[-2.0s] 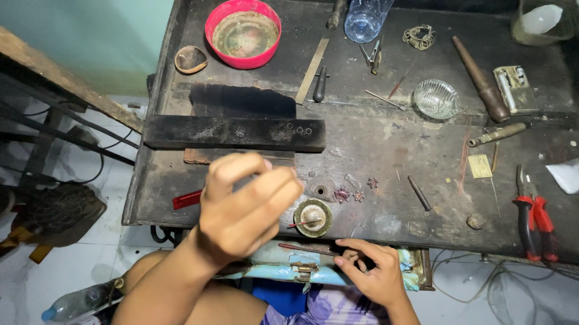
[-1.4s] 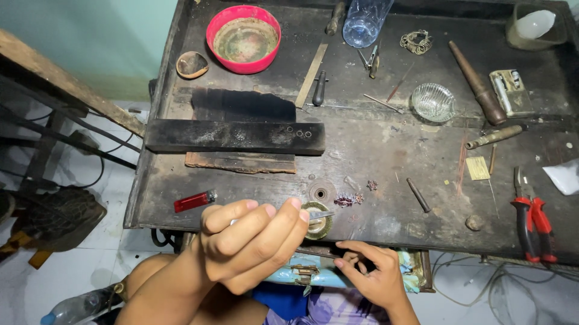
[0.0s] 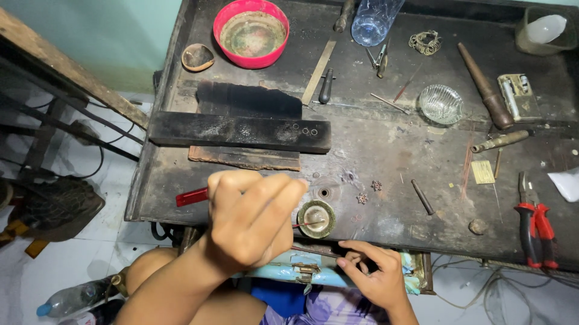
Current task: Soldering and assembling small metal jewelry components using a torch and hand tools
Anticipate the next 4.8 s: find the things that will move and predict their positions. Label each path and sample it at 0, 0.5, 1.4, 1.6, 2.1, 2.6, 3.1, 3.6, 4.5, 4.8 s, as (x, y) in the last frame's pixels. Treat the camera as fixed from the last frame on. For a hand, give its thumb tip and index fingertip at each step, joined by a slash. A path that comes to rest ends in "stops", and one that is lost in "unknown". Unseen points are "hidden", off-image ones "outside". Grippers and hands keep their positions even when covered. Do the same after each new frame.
metal tweezers: (310, 180) (298, 171) (302, 171) (303, 170) (251, 58) (238, 31) hidden hidden (230, 36) (229, 35)
copper filigree flower ornament: (347, 177) (339, 172) (340, 176) (339, 173) (279, 81) (251, 37) (246, 36) (242, 35) stops
left hand: (289, 194)/(303, 180) (284, 179)/(298, 171) (284, 174)/(291, 169) (283, 173)/(290, 170) (245, 80)/(251, 79) (233, 43)/(233, 31) (235, 26)/(234, 31) (226, 38)/(220, 35) (218, 45)/(222, 39) (221, 43)/(220, 34)

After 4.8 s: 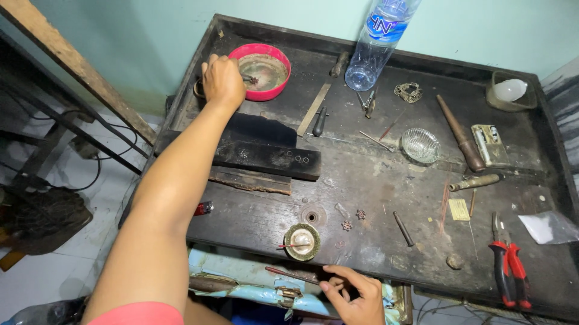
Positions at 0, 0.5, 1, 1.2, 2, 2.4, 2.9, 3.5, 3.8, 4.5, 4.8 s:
metal tweezers: (243, 77) (245, 14) (256, 145) (253, 184) (208, 184) (216, 199) (236, 218) (229, 224) stops
copper filigree flower ornament: (253, 80) (264, 20) (275, 142) (273, 179) (265, 200) (267, 195) (270, 188) (307, 234) (317, 222) (327, 222) (346, 226)
small red-handled needle-nose pliers: (299, 274) (299, 274) (299, 274) (299, 274) (299, 274) (299, 274) (299, 274) (299, 274) (307, 283) (326, 305) (335, 316)
worn light-blue drawer: (288, 292) (288, 292) (288, 292) (288, 292) (288, 292) (288, 292) (288, 292) (282, 304) (278, 320) outside outside
left hand: (235, 82)/(235, 75) (220, 30)/(234, 30) (242, 146)/(250, 134) (236, 192)/(253, 178) (199, 194)/(204, 179) (221, 211)/(232, 204) (232, 224)/(237, 212) (277, 302)/(276, 299) (271, 317)/(271, 314) (297, 307)/(304, 294) (320, 320)/(335, 312)
right hand: (324, 287)/(326, 271) (326, 285)/(328, 271) (329, 275)/(336, 249) (298, 220)/(309, 193) (264, 209)/(267, 185) (363, 237)/(389, 203) (271, 201)/(271, 183) (309, 245)/(309, 220) (317, 228)/(321, 207) (329, 232)/(334, 217) (345, 235)/(358, 216)

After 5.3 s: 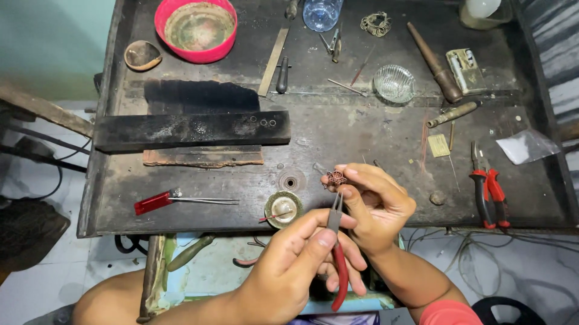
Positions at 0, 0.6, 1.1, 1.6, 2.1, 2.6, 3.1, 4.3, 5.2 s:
copper filigree flower ornament: (337, 179) (331, 180) (328, 181) (330, 180) (329, 181) (330, 183) (331, 185) (326, 191) (313, 193)
small red-handled needle-nose pliers: (337, 244) (325, 235) (317, 233) (312, 234) (305, 235) (305, 237) (310, 239) (316, 273) (288, 276)
left hand: (329, 235)/(352, 222) (321, 228)/(344, 216) (317, 226)/(339, 220) (313, 221)/(335, 222) (305, 220)/(328, 225) (308, 223)/(324, 233) (312, 229)/(328, 235) (305, 291)/(309, 282) (265, 233)/(260, 213)
right hand: (342, 189)/(349, 173) (337, 191)/(349, 178) (333, 192)/(343, 178) (333, 194)/(345, 178) (331, 194)/(340, 177) (331, 196)/(340, 180) (333, 197)/(343, 182) (329, 204)/(347, 183) (317, 206)/(337, 185)

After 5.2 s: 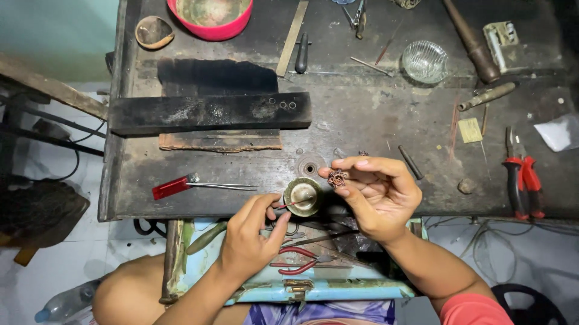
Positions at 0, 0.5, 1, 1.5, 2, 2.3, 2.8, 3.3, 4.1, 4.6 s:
copper filigree flower ornament: (337, 178) (346, 191) (332, 202) (326, 204) (327, 204) (327, 209) (325, 215) (325, 216) (326, 216) (322, 201)
left hand: (284, 217)/(280, 197) (281, 213)/(279, 199) (280, 206)/(283, 205) (280, 205)/(284, 204) (281, 209)/(285, 209) (278, 210)/(280, 212) (286, 214)/(287, 216) (287, 215)/(288, 216) (284, 214)/(284, 216) (281, 209)/(275, 192)
right hand: (341, 191)/(363, 171) (347, 206)/(354, 186) (334, 210)/(341, 197) (328, 212)/(334, 199) (329, 212)/(334, 199) (330, 215)/(335, 202) (329, 221)/(334, 208) (329, 222)/(334, 208) (326, 224)/(333, 210) (318, 208)/(321, 194)

